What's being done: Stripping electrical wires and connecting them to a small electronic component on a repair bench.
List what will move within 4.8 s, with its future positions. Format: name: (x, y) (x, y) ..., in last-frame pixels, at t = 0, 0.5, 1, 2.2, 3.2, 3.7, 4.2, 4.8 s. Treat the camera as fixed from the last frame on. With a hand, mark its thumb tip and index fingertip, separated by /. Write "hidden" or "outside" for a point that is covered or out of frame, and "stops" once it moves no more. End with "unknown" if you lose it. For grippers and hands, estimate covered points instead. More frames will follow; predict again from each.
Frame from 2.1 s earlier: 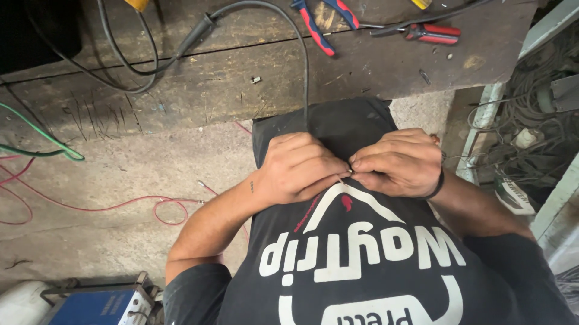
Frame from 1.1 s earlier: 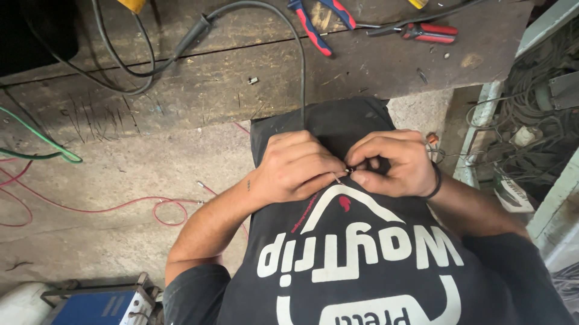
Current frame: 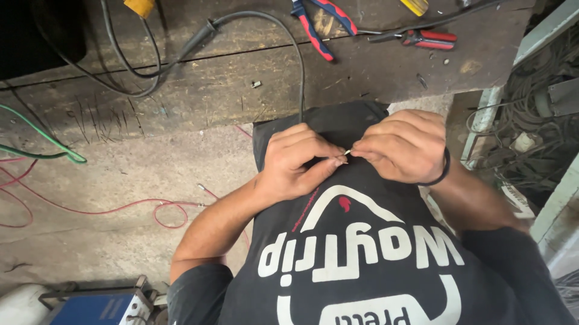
red and blue cutting pliers: (318, 18) (318, 18) (353, 29) (357, 125) (357, 122) (365, 146) (361, 154) (356, 74)
left hand: (343, 161)/(344, 158) (323, 132)/(323, 132) (327, 129)/(336, 134) (341, 136)/(346, 141) (341, 142)/(348, 141) (348, 161)/(351, 164) (351, 180)/(355, 185) (324, 153)/(332, 152)
right hand: (356, 146)/(358, 145) (317, 58)/(329, 5) (365, 45)/(348, 12) (360, 119)/(347, 97) (344, 105)/(348, 87) (350, 133)/(354, 130) (335, 172)/(344, 145) (349, 88)/(353, 61)

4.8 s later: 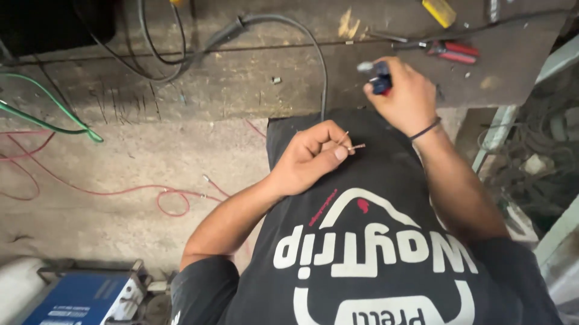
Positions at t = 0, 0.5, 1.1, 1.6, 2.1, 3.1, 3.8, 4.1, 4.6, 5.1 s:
black power cord with stripped wire ends: (324, 69) (318, 63) (316, 52) (316, 51) (322, 52) (325, 51) (325, 49) (330, 52) stops
red and blue cutting pliers: (379, 77) (369, 70) stops
left hand: (343, 150)/(350, 150) (349, 151)/(350, 150) (351, 153)/(352, 148) (353, 157)/(356, 152) (348, 155)/(352, 146) (350, 153)/(353, 146) (350, 148)/(353, 142) (346, 141)/(349, 138) (349, 148)/(351, 143) (352, 145)/(354, 142)
right hand: (369, 90)/(377, 63) (370, 142)/(365, 146) (365, 159)/(370, 126) (374, 143)/(373, 157) (364, 150)/(366, 141) (379, 143)/(374, 152) (366, 138)/(371, 151) (384, 135)/(383, 121) (370, 140)/(368, 154) (366, 145)/(367, 143)

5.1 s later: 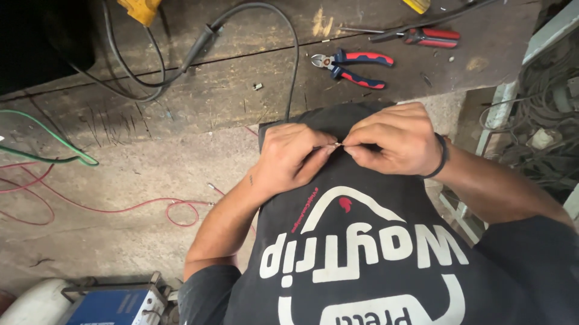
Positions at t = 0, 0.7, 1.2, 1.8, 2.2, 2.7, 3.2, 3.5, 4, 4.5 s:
left hand: (331, 148)/(334, 145) (336, 148)/(335, 145) (338, 147)/(339, 142) (340, 149)/(342, 146) (344, 153)/(338, 152) (342, 151)/(341, 149) (338, 152)/(340, 149) (338, 150)/(342, 145) (341, 149)/(345, 145) (342, 144)/(343, 141)
right hand: (346, 147)/(348, 144) (348, 154)/(347, 142) (347, 147)/(348, 144) (352, 154)/(352, 152) (355, 150)/(351, 156) (353, 161)/(352, 158) (355, 156)/(352, 148) (355, 146)/(363, 134) (352, 143)/(356, 136) (352, 144)/(353, 137)

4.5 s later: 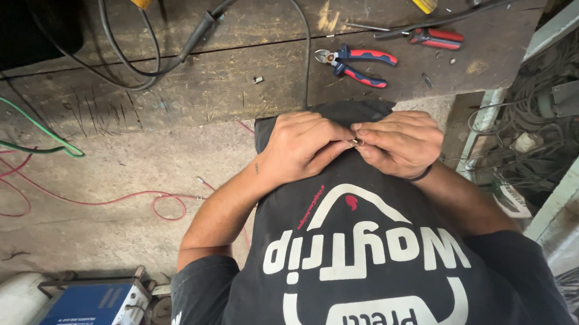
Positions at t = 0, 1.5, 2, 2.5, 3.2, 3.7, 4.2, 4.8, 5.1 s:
left hand: (351, 143)/(351, 140) (331, 141)/(331, 140) (338, 141)/(338, 141) (340, 141)/(344, 124) (343, 136)/(348, 131) (345, 138)/(351, 131) (345, 140)/(350, 136) (343, 140)/(347, 133) (344, 144)/(344, 134)
right hand: (359, 143)/(359, 136) (353, 133)/(352, 130) (348, 143)/(348, 132) (406, 20)/(413, 13) (379, 76)/(383, 63) (354, 133)/(359, 129) (352, 133)/(357, 129) (352, 134)/(352, 128) (352, 142)/(348, 137)

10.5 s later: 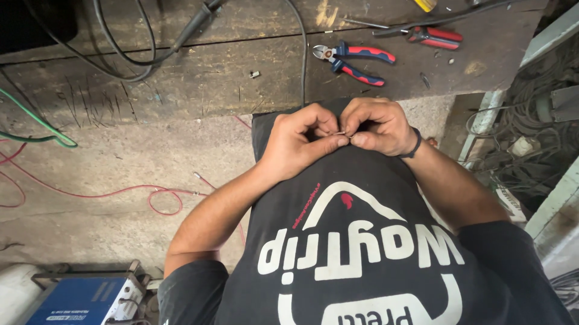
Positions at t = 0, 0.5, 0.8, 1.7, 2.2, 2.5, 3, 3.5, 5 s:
black power cord with stripped wire ends: (305, 43) (309, 44) (309, 42) (310, 43) (290, 44) (276, 48) (277, 51) (275, 51) (281, 50)
red and blue cutting pliers: (352, 60) (352, 60) (352, 60) (348, 57) (364, 113) (356, 127) (355, 132) (358, 132) (363, 131)
left hand: (346, 142)/(337, 131) (344, 138)/(341, 134) (345, 138)/(343, 136) (334, 140)/(333, 136) (332, 146)/(327, 134) (331, 151)/(322, 138) (333, 156)/(330, 142) (334, 155)/(331, 142) (339, 151)/(338, 143)
right hand: (351, 139)/(349, 134) (355, 139)/(349, 135) (352, 140)/(350, 136) (349, 77)/(356, 43) (363, 121)/(349, 103) (354, 122)/(335, 111) (344, 127)/(333, 113) (348, 123)/(336, 112) (355, 129)/(336, 116)

